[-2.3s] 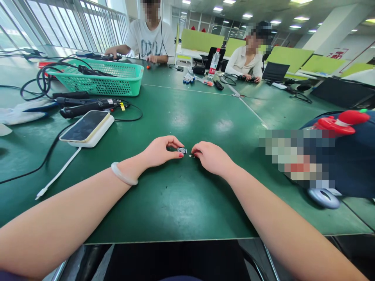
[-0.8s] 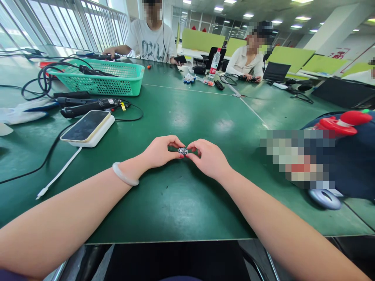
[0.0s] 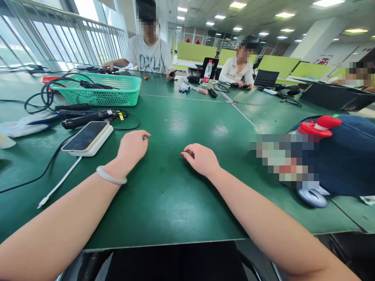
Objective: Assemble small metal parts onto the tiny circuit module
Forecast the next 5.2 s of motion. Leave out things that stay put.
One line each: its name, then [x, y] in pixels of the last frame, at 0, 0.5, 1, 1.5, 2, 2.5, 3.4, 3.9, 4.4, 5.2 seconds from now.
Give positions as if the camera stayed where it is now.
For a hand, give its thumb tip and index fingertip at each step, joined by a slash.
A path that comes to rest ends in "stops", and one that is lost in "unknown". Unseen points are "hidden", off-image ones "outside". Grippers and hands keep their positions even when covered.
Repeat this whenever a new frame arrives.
tiny blue circuit module: [145, 137] hidden hidden hidden hidden [171, 152] [178, 155] [178, 155] stops
left hand: [147, 141]/[150, 138] [125, 139]/[121, 138] [137, 135]/[137, 135] [167, 142]/[170, 143] [168, 145]/[170, 152] [173, 154]/[177, 153] [177, 159]/[182, 149] [179, 161]/[185, 149] [180, 162]/[184, 145] [177, 158]/[182, 147]
right hand: [182, 153]/[185, 154] [186, 154]/[185, 157] [185, 154]/[185, 159] [178, 162]/[177, 150] [182, 160]/[177, 162] [191, 150]/[182, 150] [181, 156]/[183, 156] [179, 154]/[184, 157] [178, 156]/[180, 159] [179, 155]/[177, 155]

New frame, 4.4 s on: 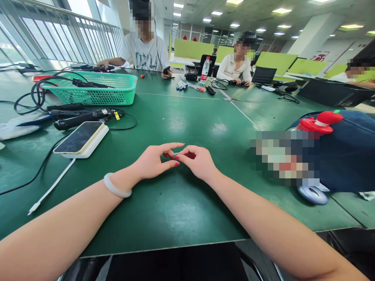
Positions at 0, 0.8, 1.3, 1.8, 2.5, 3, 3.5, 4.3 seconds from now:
tiny blue circuit module: [175, 155] [173, 155] [167, 149] [170, 152] [172, 156] [172, 154] [172, 153] [173, 156]
left hand: [178, 163]/[182, 145] [176, 158]/[180, 147] [170, 150]/[173, 147] [173, 156]/[174, 150] [175, 160]/[177, 154] [174, 157]/[176, 149] [173, 158]/[175, 152] [175, 162]/[179, 156]

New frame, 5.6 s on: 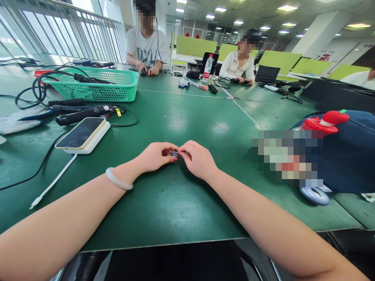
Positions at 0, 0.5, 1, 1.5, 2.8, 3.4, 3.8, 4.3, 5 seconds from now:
tiny blue circuit module: [175, 154] [170, 146] [172, 148] [175, 149] [174, 150] [175, 153] [175, 155] [175, 154] [174, 149]
left hand: [177, 159]/[180, 153] [172, 150]/[173, 144] [172, 152]/[175, 145] [178, 155]/[179, 147] [176, 155]/[178, 148] [176, 160]/[178, 151] [176, 161]/[179, 153] [177, 160]/[179, 152] [176, 154]/[176, 147]
right hand: [181, 152]/[179, 155] [179, 156]/[176, 156] [178, 156]/[178, 157] [179, 152]/[179, 154] [190, 156]/[187, 160] [191, 156]/[188, 159] [183, 153]/[181, 156] [183, 152]/[179, 154] [186, 163]/[186, 167]

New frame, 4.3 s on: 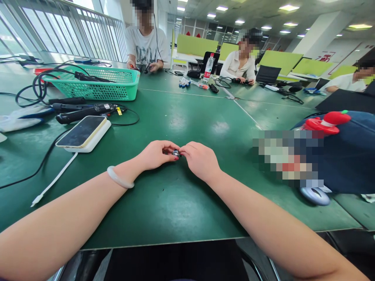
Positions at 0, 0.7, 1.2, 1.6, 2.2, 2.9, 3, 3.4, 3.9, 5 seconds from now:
tiny blue circuit module: [176, 153] [175, 148] [175, 150] [176, 151] [176, 151] [170, 144] [172, 146] [174, 148] [176, 150] [177, 150]
left hand: [178, 159]/[180, 151] [177, 153]/[177, 146] [177, 155]/[178, 148] [178, 158]/[179, 150] [179, 157]/[178, 150] [175, 150]/[173, 143] [175, 150]/[174, 143] [178, 154]/[176, 147] [179, 157]/[179, 148] [179, 155]/[183, 147]
right hand: [184, 151]/[180, 153] [187, 163]/[186, 166] [184, 161]/[184, 163] [185, 152]/[185, 156] [186, 154]/[185, 157] [178, 156]/[175, 145] [179, 155]/[175, 149] [182, 152]/[183, 153] [180, 150]/[183, 152] [178, 152]/[184, 152]

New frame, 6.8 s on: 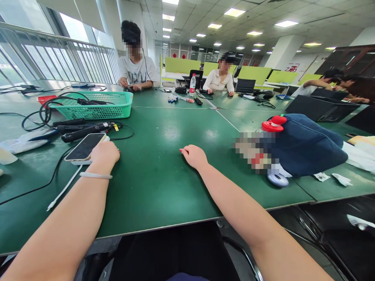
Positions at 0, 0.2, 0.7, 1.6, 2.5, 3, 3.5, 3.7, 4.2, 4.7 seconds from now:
right hand: [181, 149]/[186, 158] [182, 148]/[185, 157] [180, 149]/[182, 157] [179, 148]/[178, 156] [176, 154]/[174, 146] [144, 176]/[130, 169] [103, 211]/[119, 173] [97, 209]/[127, 185] [117, 182]/[134, 180] [180, 134]/[172, 155]

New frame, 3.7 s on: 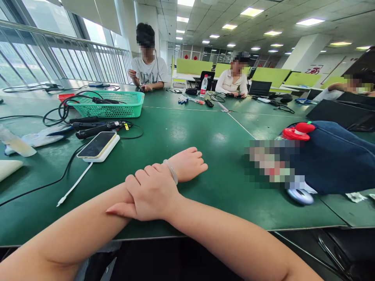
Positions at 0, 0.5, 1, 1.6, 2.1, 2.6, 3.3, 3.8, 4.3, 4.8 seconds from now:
tiny blue circuit module: hidden hidden hidden hidden [173, 154] [174, 157] [175, 157] [177, 159] [180, 162] [182, 162]
right hand: [103, 215]/[134, 189] [125, 187]/[142, 184] [194, 138]/[183, 160] [198, 153]/[200, 165] [191, 163]/[187, 164] [189, 164]/[185, 161] [185, 168]/[180, 169] [191, 163]/[182, 165] [186, 162]/[186, 162] [187, 162]/[186, 161]

